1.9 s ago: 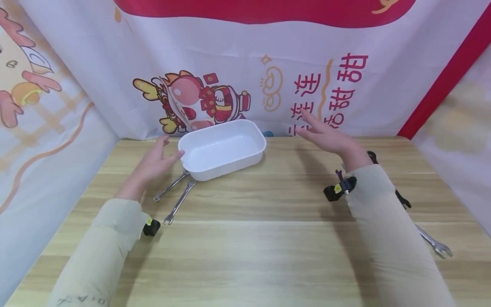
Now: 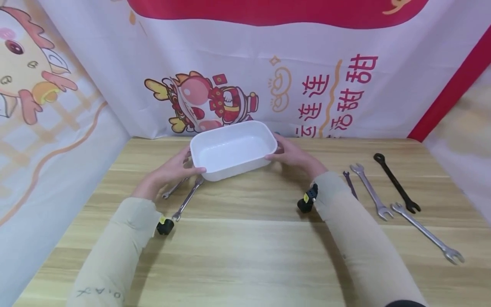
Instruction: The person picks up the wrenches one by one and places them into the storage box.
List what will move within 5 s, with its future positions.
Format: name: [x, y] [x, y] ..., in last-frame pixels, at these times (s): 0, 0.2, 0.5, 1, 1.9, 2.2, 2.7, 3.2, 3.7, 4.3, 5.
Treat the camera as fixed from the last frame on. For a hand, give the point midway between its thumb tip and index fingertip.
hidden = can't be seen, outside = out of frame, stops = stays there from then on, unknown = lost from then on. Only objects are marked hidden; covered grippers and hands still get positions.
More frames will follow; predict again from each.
white plastic storage box: [234, 150] [237, 151] [242, 153] [249, 157] [261, 167] [265, 173] [275, 182] [281, 193] [285, 198] stops
right hand: [261, 144] [265, 146] [271, 148] [278, 154] [293, 169] [300, 177] [312, 190] [320, 203] [325, 211] [326, 205] [320, 196]

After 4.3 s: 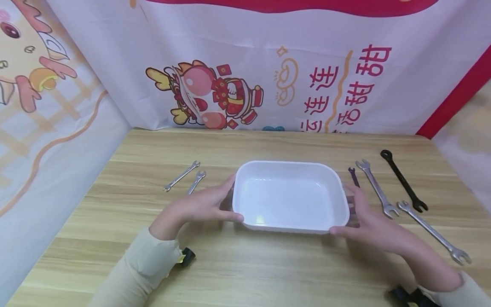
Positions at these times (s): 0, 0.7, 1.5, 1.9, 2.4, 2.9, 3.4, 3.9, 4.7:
medium silver wrench: [190, 191] [190, 191] [190, 191] [190, 191] [190, 191] [190, 191] [194, 194] [197, 197] [196, 201]
left hand: [241, 192] [242, 192] [241, 192] [228, 187] [204, 184] [190, 188] [195, 193] [196, 196] [192, 202]
right hand: [331, 203] [325, 193] [322, 197] stops

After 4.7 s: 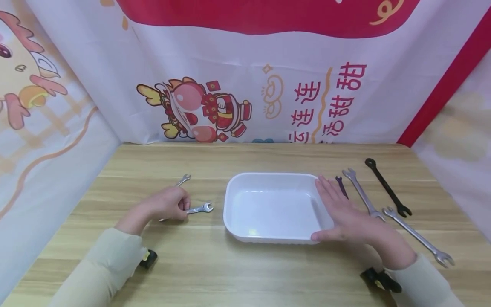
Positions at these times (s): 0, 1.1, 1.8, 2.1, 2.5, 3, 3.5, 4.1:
medium silver wrench: [186, 212] [184, 210] [179, 201] [182, 198] [187, 193] [200, 192] [214, 191] [237, 194]
left hand: [183, 214] [182, 210] [177, 202] [181, 199] [186, 195] [200, 194] [213, 193] [236, 196]

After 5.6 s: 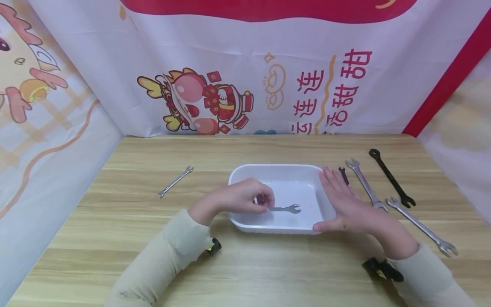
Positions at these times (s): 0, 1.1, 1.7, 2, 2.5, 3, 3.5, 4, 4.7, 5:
medium silver wrench: [271, 209] [272, 219] stops
left hand: [266, 210] [267, 218] [266, 218] [266, 218] [266, 218] [267, 218] [267, 215] [257, 200] [218, 178] [203, 170]

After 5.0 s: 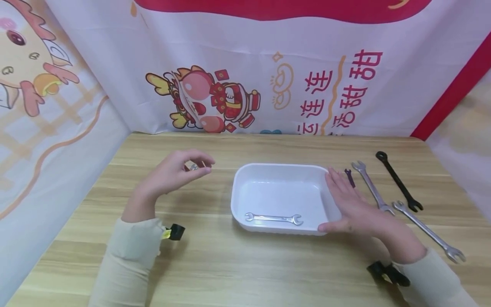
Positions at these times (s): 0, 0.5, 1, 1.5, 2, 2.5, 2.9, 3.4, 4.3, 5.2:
left hand: [209, 168] [192, 163] [185, 166] [182, 170] [183, 173] [184, 178] [183, 180] [182, 181] [179, 182] [180, 178]

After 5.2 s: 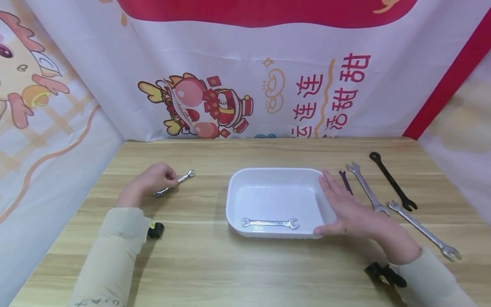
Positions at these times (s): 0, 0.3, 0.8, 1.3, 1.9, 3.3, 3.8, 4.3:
small silver wrench: [175, 183] [174, 184] [171, 183] [173, 176] [187, 173] [219, 172] [234, 176] [251, 183]
left hand: [174, 185] [173, 185] [170, 183] [171, 178] [186, 176] [219, 176] [234, 179] [249, 186]

